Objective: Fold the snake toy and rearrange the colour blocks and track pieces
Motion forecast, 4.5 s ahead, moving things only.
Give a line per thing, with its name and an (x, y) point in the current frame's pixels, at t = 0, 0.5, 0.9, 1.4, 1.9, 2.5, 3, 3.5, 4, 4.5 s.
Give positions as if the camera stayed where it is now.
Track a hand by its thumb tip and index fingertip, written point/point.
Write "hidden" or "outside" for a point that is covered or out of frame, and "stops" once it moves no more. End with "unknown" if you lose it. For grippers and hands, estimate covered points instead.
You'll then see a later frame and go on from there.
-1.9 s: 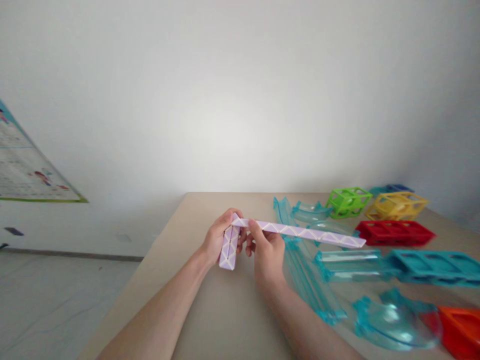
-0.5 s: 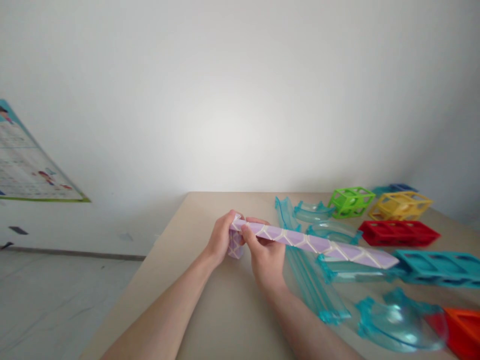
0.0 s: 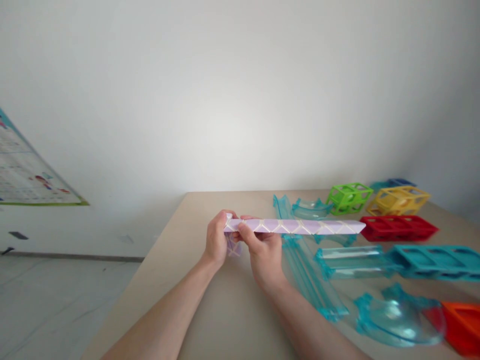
purple and white snake puzzle toy: (264, 226) (254, 210) (249, 204) (220, 237) (211, 235) (229, 252) (228, 252) (231, 246) (226, 248) (230, 247)
left hand: (225, 212)/(236, 221) (221, 208)/(229, 213) (218, 205)/(226, 211) (227, 211)/(230, 216) (220, 206)/(225, 213) (219, 215)/(230, 216) (221, 213)/(231, 218) (229, 214)/(228, 211) (227, 212)/(228, 209) (225, 212)/(227, 210)
right hand: (241, 223)/(239, 220) (249, 221)/(243, 221) (270, 247)/(254, 235) unknown

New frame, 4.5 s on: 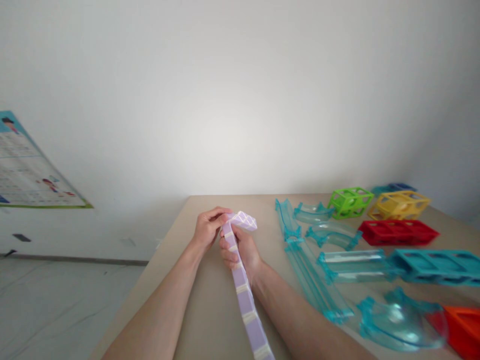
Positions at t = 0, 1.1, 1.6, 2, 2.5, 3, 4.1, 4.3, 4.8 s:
left hand: (229, 216)/(231, 213) (209, 215)/(209, 219) (210, 214)/(213, 215) (219, 211)/(223, 207) (233, 215)/(238, 217) (234, 222)/(237, 222) (233, 213)/(237, 212) (233, 214)/(236, 211) (230, 216)/(225, 226)
right hand: (230, 223)/(223, 232) (225, 231)/(212, 244) (225, 224)/(212, 239) (227, 221)/(213, 231) (236, 220)/(233, 238) (232, 224)/(233, 244) (240, 218)/(236, 235) (240, 217)/(234, 233) (232, 222)/(231, 239)

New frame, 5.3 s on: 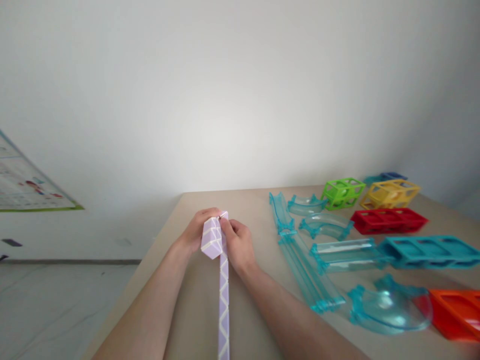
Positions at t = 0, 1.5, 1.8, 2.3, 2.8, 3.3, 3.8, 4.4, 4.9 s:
purple and white snake puzzle toy: (221, 250) (218, 245) (208, 230) (210, 230) (215, 234) (216, 238) (213, 231) (218, 225) (224, 222)
right hand: (222, 218)/(224, 236) (224, 220)/(219, 238) (210, 232)/(208, 246) (207, 234)/(208, 250) (213, 224)/(206, 240) (212, 224)/(203, 240) (207, 239)/(210, 247) (216, 231)/(220, 238) (224, 225)/(227, 230)

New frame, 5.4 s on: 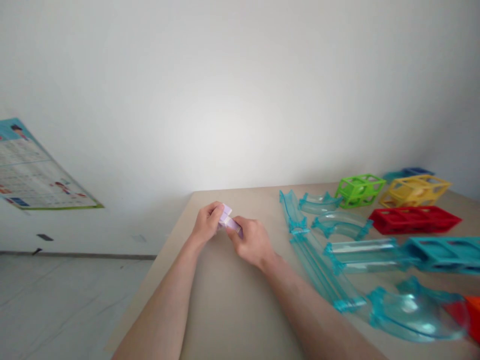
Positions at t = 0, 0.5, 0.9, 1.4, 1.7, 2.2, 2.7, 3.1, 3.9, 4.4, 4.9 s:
purple and white snake puzzle toy: (228, 220) (227, 214) (228, 213) (228, 214) (221, 225) (220, 226) (214, 224) (233, 215) (230, 224) (226, 227) (219, 218)
left hand: (222, 206)/(222, 217) (231, 212)/(230, 215) (233, 210)/(228, 217) (228, 203)/(228, 208) (226, 204)/(230, 207) (227, 206)/(228, 209) (216, 196)/(228, 204) (224, 204)/(228, 212) (222, 207)/(226, 210) (227, 203)/(231, 210) unknown
right hand: (229, 229)/(232, 232) (236, 221)/(239, 230) (237, 219)/(242, 227) (238, 217)/(241, 215) (237, 220)/(238, 223) (236, 220)/(238, 226) (231, 221)/(230, 232) (232, 216)/(215, 225) (232, 215)/(225, 229) (229, 216)/(227, 232) (224, 223)/(228, 245)

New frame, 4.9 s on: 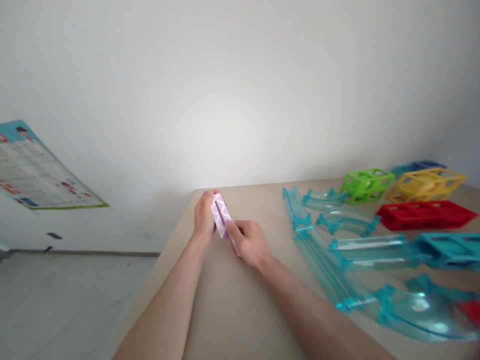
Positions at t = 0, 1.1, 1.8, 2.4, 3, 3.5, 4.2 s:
purple and white snake puzzle toy: (222, 215) (216, 209) (229, 214) (230, 217) (228, 216) (231, 218) (232, 220)
right hand: (227, 220)/(231, 243) (236, 219)/(231, 223) (227, 221)/(231, 224) (234, 217)/(238, 229) (236, 215)/(240, 224) (241, 214)/(244, 229) (233, 217)/(236, 224)

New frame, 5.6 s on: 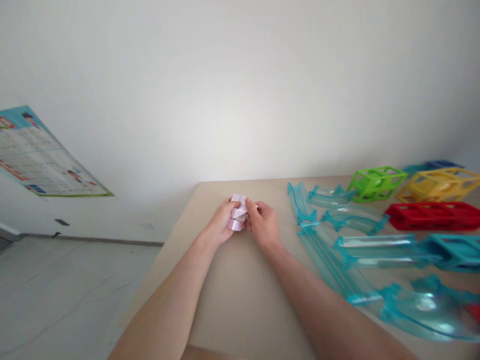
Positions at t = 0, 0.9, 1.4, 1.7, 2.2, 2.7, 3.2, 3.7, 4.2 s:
purple and white snake puzzle toy: (239, 212) (233, 203) (239, 206) (238, 204) (241, 212) (243, 212) (243, 214) (243, 203) (243, 194)
left hand: (244, 203)/(243, 202) (234, 193)/(228, 185) unknown
right hand: (247, 200)/(246, 213) (246, 203)/(245, 219) (251, 204)/(247, 213) (250, 206)/(246, 213) (249, 207)/(242, 215) (251, 205)/(244, 205) (243, 209)/(242, 203) (249, 202)/(250, 192) (252, 199)/(253, 205)

